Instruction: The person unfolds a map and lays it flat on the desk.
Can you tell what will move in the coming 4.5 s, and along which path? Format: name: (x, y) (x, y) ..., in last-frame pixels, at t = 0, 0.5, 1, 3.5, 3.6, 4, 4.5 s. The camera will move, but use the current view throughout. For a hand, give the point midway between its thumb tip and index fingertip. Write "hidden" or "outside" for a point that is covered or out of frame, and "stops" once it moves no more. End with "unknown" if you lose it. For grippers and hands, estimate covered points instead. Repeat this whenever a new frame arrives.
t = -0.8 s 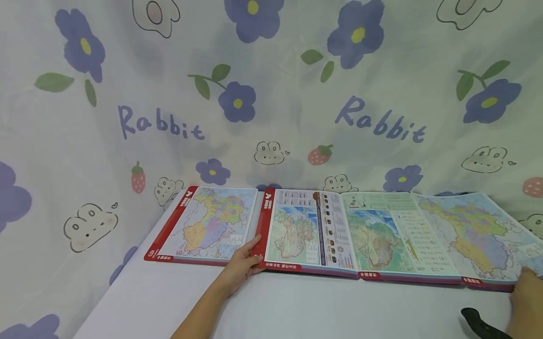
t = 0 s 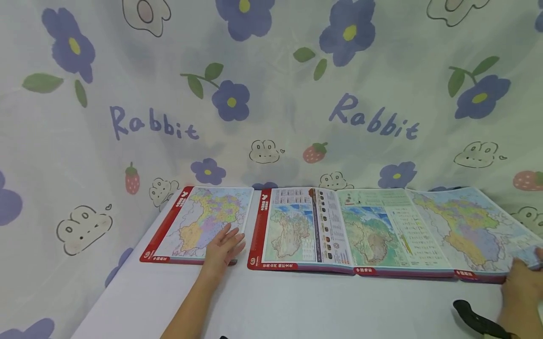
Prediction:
left hand: (225, 231) (195, 216) (163, 212) (141, 246) stops

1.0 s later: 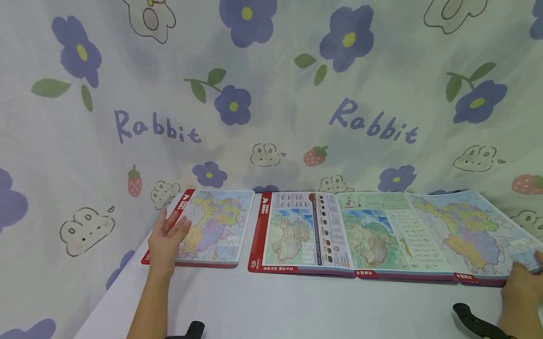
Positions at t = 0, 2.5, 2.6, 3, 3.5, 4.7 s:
left hand: (165, 214) (142, 248) stops

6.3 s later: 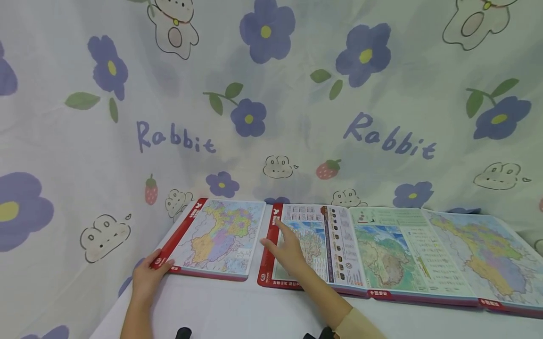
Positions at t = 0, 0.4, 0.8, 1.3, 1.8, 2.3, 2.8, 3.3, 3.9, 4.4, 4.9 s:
red-edged folding China map: (216, 236) (215, 237) (215, 236) (216, 236) (213, 236) (213, 234) (220, 228) (231, 225) (252, 226) (271, 228) (292, 231)
left hand: (153, 255) (153, 256) (153, 255) (153, 255) (158, 254) (153, 254) (159, 251) (172, 248) (192, 248) (213, 249) (235, 252)
right hand: (259, 231) (241, 239) (235, 244) (232, 242) (228, 249) (225, 250) (233, 243) (248, 242) (268, 244) (291, 247) (315, 250)

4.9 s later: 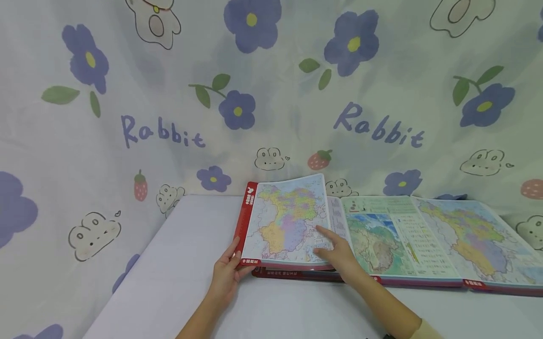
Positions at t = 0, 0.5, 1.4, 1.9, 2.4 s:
red-edged folding China map: (285, 223) (303, 229) (319, 222) (333, 219) (353, 218)
left hand: (229, 246) (249, 251) stops
right hand: (307, 241) (327, 246) (346, 235) (369, 225) (399, 215)

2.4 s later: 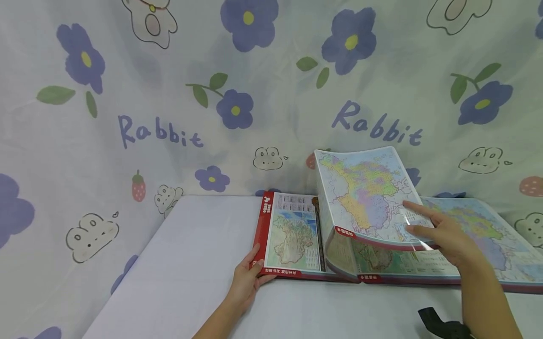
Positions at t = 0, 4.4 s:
red-edged folding China map: (352, 217) (390, 238)
right hand: (398, 213) outside

